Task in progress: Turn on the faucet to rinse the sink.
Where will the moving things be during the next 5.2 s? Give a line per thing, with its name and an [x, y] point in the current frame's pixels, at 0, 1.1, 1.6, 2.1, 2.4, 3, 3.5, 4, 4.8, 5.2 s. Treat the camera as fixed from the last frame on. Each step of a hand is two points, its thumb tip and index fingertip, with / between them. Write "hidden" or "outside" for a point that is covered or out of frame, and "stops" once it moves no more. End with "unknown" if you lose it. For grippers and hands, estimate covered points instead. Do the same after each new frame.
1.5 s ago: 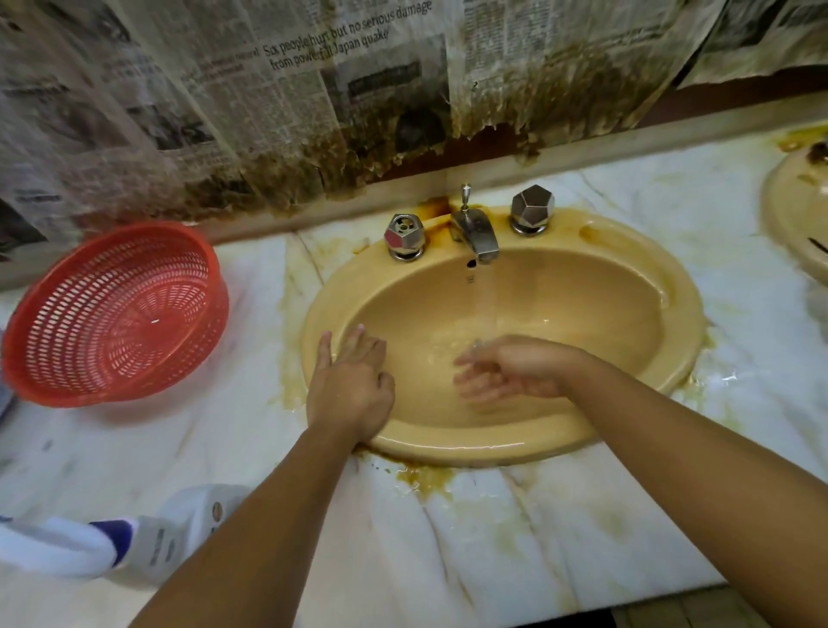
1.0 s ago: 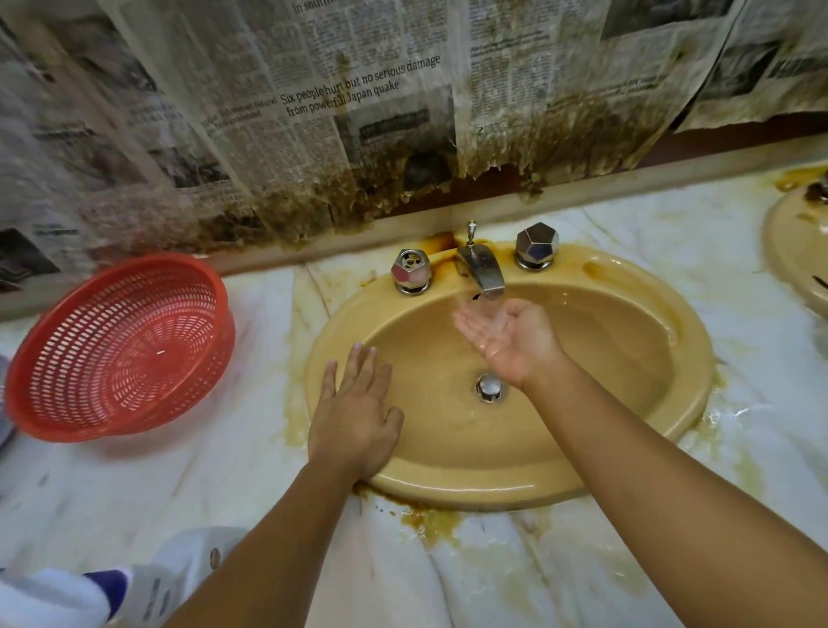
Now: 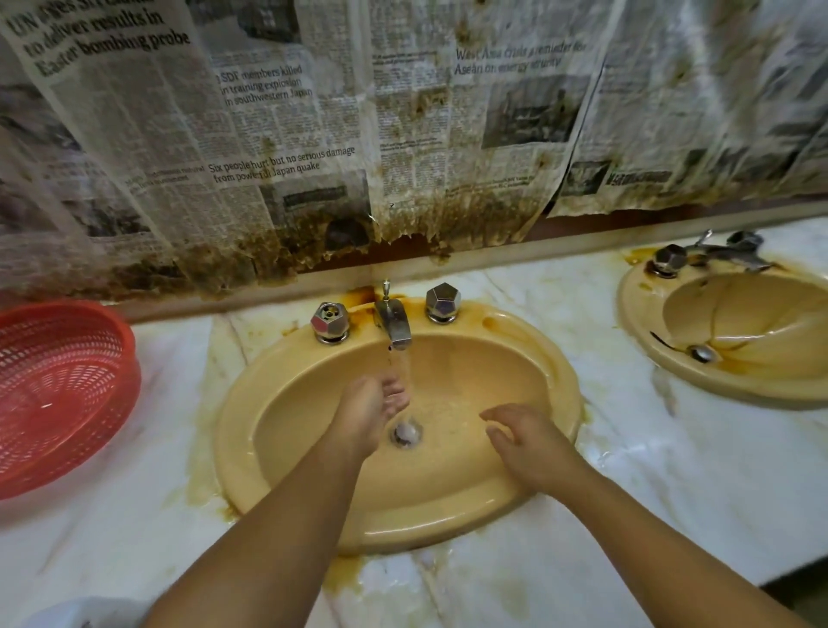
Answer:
left hand: [390, 379]/[400, 381] [426, 366]/[426, 362] [430, 368]/[425, 353] [460, 354]/[450, 341] [440, 348]/[436, 342] [448, 371]/[440, 364] [414, 364]/[407, 355] [419, 352]/[414, 347] [513, 356]/[522, 356] [465, 446]/[485, 439]
right hand: [490, 429]/[481, 417] [486, 351]/[472, 315] [488, 353]/[470, 320] [501, 361]/[489, 330] [520, 376]/[502, 335] [527, 370]/[513, 330] [544, 392]/[523, 352] [567, 405]/[546, 366] [550, 375]/[531, 343] [500, 473]/[492, 475]

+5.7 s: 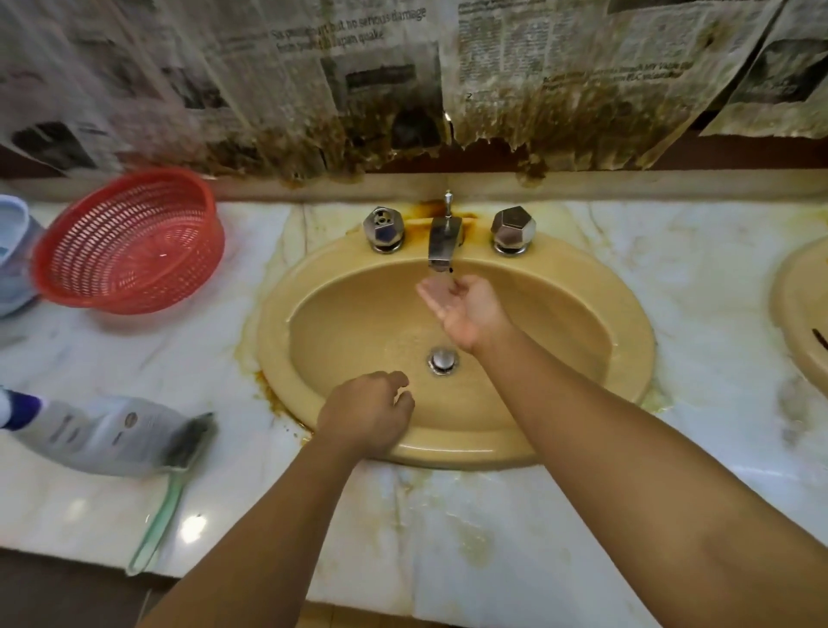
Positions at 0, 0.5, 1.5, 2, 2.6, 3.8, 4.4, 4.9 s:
left hand: [407, 390]/[408, 379] [389, 392]/[403, 382] [328, 387]/[339, 362] [302, 377]/[306, 351] [291, 377]/[273, 343] [304, 311]/[308, 261] [299, 308]/[324, 266] [306, 311]/[323, 258]
right hand: [454, 280]/[436, 279] [473, 422]/[505, 451] [384, 438]/[373, 423] [386, 331]/[361, 339] [420, 295]/[393, 298] [451, 283]/[421, 282] [444, 291]/[415, 283] [457, 276]/[445, 276]

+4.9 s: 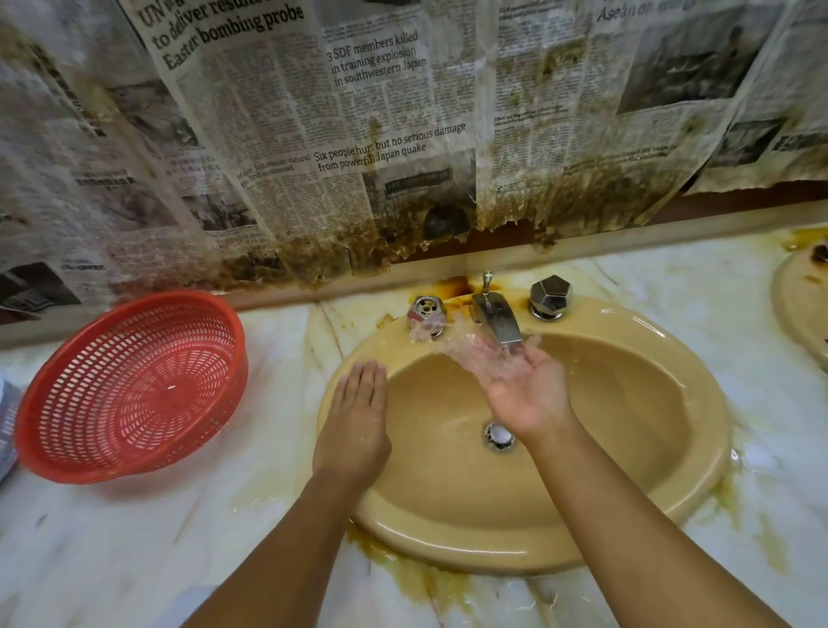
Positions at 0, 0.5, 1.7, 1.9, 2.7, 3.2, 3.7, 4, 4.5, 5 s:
left hand: [367, 419]/[375, 359] [366, 419]/[375, 362] [501, 262]/[517, 274] [466, 305]/[480, 311] [499, 262]/[515, 271] [500, 353]/[522, 353] [489, 279]/[512, 290] [463, 329]/[481, 331] [537, 273]/[559, 280] [509, 351]/[529, 356]
right hand: [520, 351]/[498, 352] [527, 353]/[499, 347] [517, 368]/[501, 374] [546, 327]/[526, 327] [574, 356]/[564, 315] [570, 357]/[564, 304] [571, 359]/[563, 303] stops

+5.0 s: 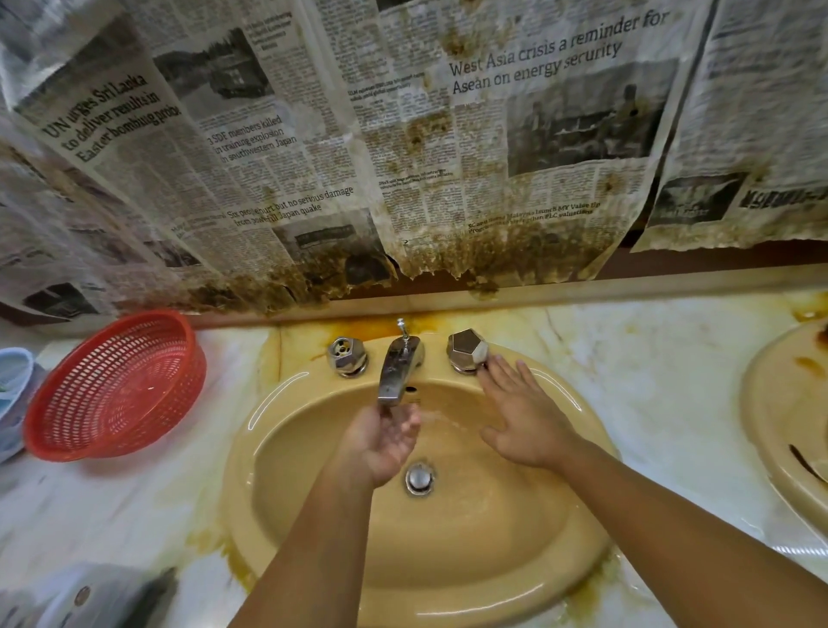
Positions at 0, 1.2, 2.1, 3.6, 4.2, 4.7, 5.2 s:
left hand: [401, 403]/[417, 412] [354, 397]/[370, 396] [281, 418]/[285, 401] [298, 422]/[295, 389] stops
right hand: [477, 421]/[479, 359] [485, 438]/[481, 379] [406, 407]/[394, 402] [422, 398]/[385, 390] [426, 420]/[418, 407] [350, 367]/[350, 360] [411, 407]/[395, 397]

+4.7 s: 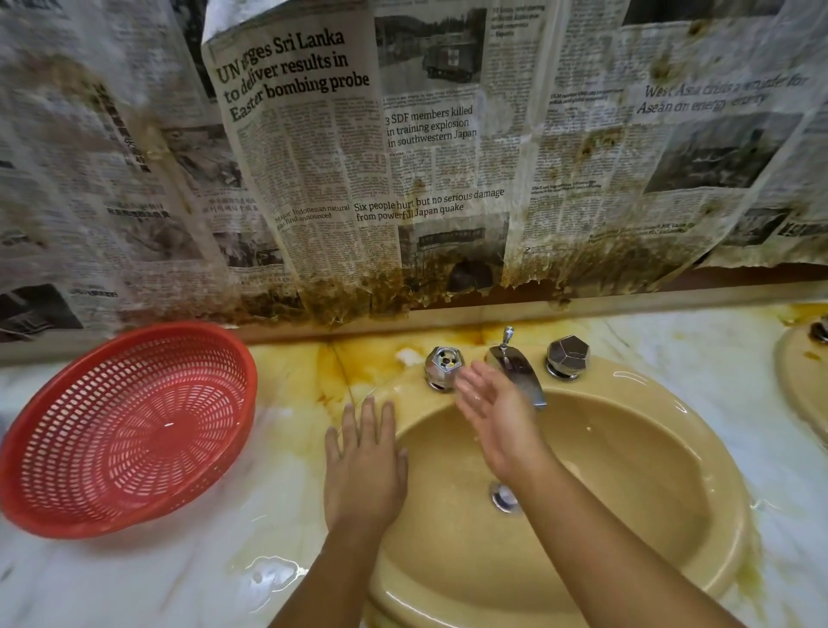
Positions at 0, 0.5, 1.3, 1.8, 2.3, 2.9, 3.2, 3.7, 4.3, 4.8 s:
left hand: [400, 451]/[381, 412] [401, 447]/[383, 406] [402, 447]/[384, 404] [402, 449]/[382, 406] [403, 445]/[384, 401] [401, 451]/[380, 406] [402, 450]/[382, 405] [378, 472]/[383, 426] [384, 484]/[383, 431] [419, 467]/[414, 417]
right hand: [481, 376]/[466, 371] [530, 416]/[498, 409] [538, 411]/[497, 410] [481, 408]/[448, 398] [539, 419]/[495, 414] [540, 407]/[521, 400] [540, 415]/[519, 403] [545, 422]/[507, 418] [543, 424]/[521, 422] [545, 437]/[541, 419]

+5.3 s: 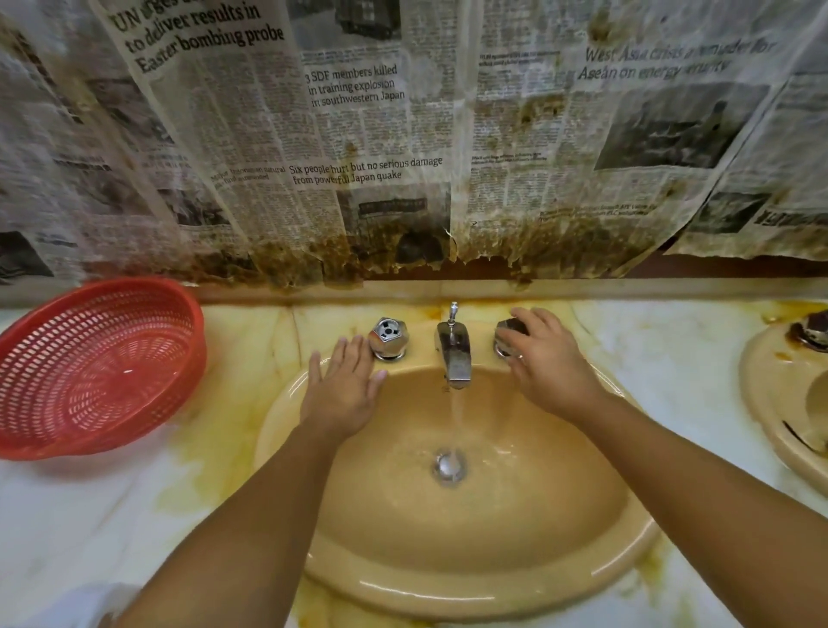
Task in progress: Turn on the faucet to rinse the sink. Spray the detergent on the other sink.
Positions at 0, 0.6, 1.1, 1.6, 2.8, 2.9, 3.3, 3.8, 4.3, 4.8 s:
white spray bottle with purple nozzle: [84, 609] [84, 609] [84, 609] [84, 609] [84, 609] [84, 609] [84, 609] [109, 602] outside outside
left hand: [380, 367]/[366, 336] [383, 366]/[367, 334] [382, 368]/[366, 338] [382, 369]/[367, 339] [344, 599]/[336, 539] outside/[324, 572] outside outside outside outside
right hand: [514, 356]/[502, 331] [482, 327]/[519, 338] [487, 339]/[498, 332] [491, 324]/[507, 322] [373, 613]/[383, 595] outside/[358, 609] outside outside/[143, 627] outside outside

